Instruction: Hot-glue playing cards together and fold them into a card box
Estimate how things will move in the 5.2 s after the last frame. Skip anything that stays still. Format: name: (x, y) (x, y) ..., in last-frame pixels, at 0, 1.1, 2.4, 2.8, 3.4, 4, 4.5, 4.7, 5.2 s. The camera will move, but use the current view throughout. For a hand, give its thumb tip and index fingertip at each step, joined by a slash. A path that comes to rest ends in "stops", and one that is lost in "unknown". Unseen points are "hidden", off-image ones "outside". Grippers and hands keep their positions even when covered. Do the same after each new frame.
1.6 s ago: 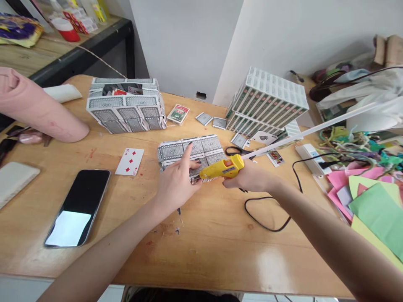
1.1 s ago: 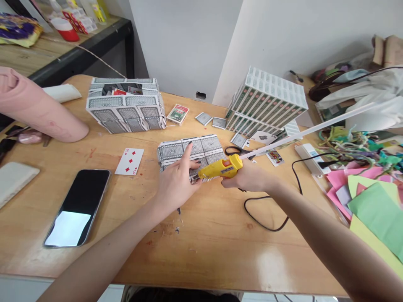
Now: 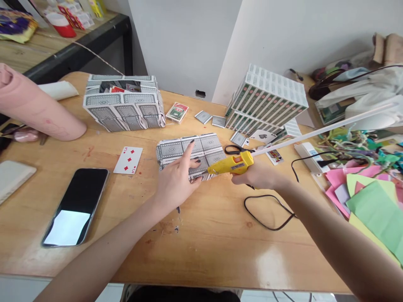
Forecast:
yellow hot glue gun: (236, 164) (240, 161) (245, 161) (259, 164) (281, 170) (278, 174) (256, 179) (237, 180) (216, 170)
shallow playing-card box: (190, 156) (191, 155) (191, 156) (192, 155) (197, 156) (201, 158) (200, 157) (204, 157) (201, 156)
left hand: (197, 176)/(196, 142) (197, 176)/(197, 144) (197, 176)/(197, 145) (197, 176)/(198, 146) (202, 175)/(207, 149) (202, 180)/(210, 159) (188, 183)/(194, 171) (186, 188)/(195, 171) (186, 187)/(193, 168)
right hand: (235, 181)/(239, 176) (242, 179)/(248, 172) (247, 180)/(252, 173) unknown

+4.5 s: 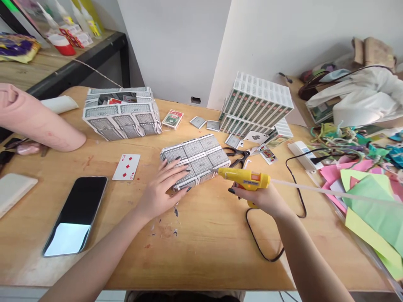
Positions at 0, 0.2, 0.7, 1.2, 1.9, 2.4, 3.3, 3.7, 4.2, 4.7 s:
yellow hot glue gun: (249, 179) (232, 180) (210, 172) (207, 173) (208, 172) (213, 165) (216, 160) (211, 162) (218, 158) (232, 165)
left hand: (185, 187)/(190, 174) (183, 191)/(191, 174) (183, 190)/(188, 171) (183, 190)/(185, 164) stops
right hand: (231, 190)/(236, 190) (221, 195)/(224, 195) (212, 194)/(217, 187) (210, 192)/(207, 184) (215, 185)/(211, 180) (220, 177)/(217, 173) (226, 174)/(223, 171) (222, 175)/(217, 172) (229, 171)/(228, 167) unknown

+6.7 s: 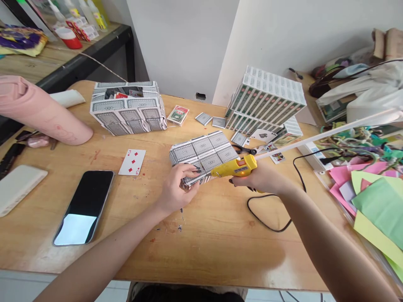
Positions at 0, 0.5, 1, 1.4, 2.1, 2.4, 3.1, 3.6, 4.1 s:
yellow hot glue gun: (237, 167) (228, 164) (220, 165) (216, 166) (212, 167) (212, 167) (213, 166) (221, 162) (231, 160)
left hand: (197, 182)/(198, 176) (198, 183)/(197, 175) (199, 183)/(193, 163) (198, 181)/(190, 157) (198, 182)/(190, 155) (198, 182)/(190, 156) (198, 182)/(191, 157) (199, 182)/(193, 158) (199, 182)/(195, 160)
right hand: (235, 182)/(231, 177) (231, 177)/(226, 169) (224, 179)/(216, 170) (221, 180)/(214, 173) (218, 181)/(212, 174) (218, 182)/(212, 175) (220, 180)/(215, 174) (227, 178)/(224, 172) (236, 175)/(236, 170)

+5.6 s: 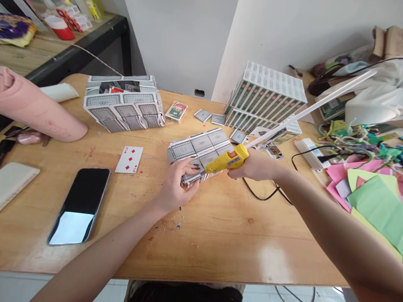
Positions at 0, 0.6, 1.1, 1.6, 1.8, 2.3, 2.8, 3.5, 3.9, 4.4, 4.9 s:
yellow hot glue gun: (230, 159) (220, 160) (237, 157) (258, 153) (279, 152) (293, 159) (303, 158) (296, 171) stops
left hand: (198, 181)/(195, 161) (197, 181)/(195, 161) (196, 182)/(193, 162) (196, 181)/(195, 172) (196, 181)/(195, 168) (195, 180)/(194, 167) (194, 180)/(194, 168) (193, 179)/(193, 170) (193, 179)/(193, 173) (194, 180)/(192, 163) (194, 180)/(192, 164)
right hand: (234, 175)/(234, 171) (226, 176)/(224, 172) (241, 172)/(237, 169) (250, 167)/(249, 164) (260, 162)/(266, 163) (285, 173)/(280, 162) (292, 173)/(293, 166) (285, 177)/(286, 171) (270, 173)/(272, 165) (241, 174)/(240, 154) (236, 179)/(233, 165)

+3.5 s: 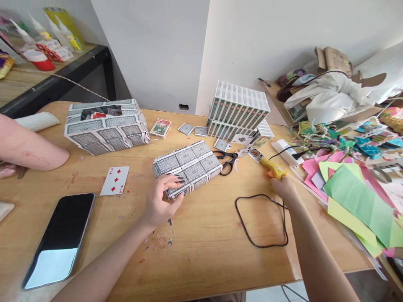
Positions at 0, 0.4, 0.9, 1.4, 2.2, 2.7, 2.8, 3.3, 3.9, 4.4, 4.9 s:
shallow playing-card box: (187, 168) (187, 168) (185, 168) (186, 169) (186, 166) (186, 167) (186, 167) (186, 167) (186, 167) (187, 168) (172, 172)
left hand: (181, 192)/(179, 183) (181, 192)/(180, 186) (182, 192)/(178, 177) (182, 192)/(177, 177) (196, 187)/(197, 175) (180, 200)/(162, 173) (173, 198)/(162, 177) (162, 191)/(163, 183) (182, 198)/(183, 196) (176, 198)/(179, 200) (134, 197)/(139, 190)
right hand: (268, 177)/(269, 171) (253, 175)/(253, 168) (225, 180)/(222, 162) (220, 186)/(216, 173) (215, 197)/(218, 178) (214, 203)/(213, 192) (211, 203)/(208, 194) (208, 204)/(203, 196) (206, 204)/(202, 197) (210, 203)/(205, 197) (210, 190)/(207, 174)

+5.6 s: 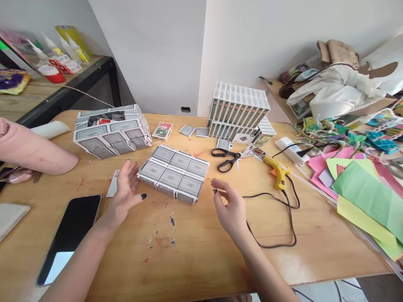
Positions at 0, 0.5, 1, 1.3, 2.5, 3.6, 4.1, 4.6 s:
shallow playing-card box: (174, 173) (171, 171) (174, 167) (175, 167) (174, 165) (168, 167) (178, 161) (190, 163)
left hand: (144, 190)/(130, 162) (173, 212)/(154, 186) (179, 195)/(158, 172) (181, 191)/(158, 173) (168, 197)/(160, 183) (165, 199)/(155, 182) (195, 202)/(210, 190) unknown
right hand: (218, 194)/(211, 184) (207, 175)/(204, 166) (200, 178)/(205, 173) (200, 180)/(204, 172) (198, 181)/(200, 174) (194, 188)/(193, 179) (205, 182)/(201, 188) (217, 183)/(211, 171)

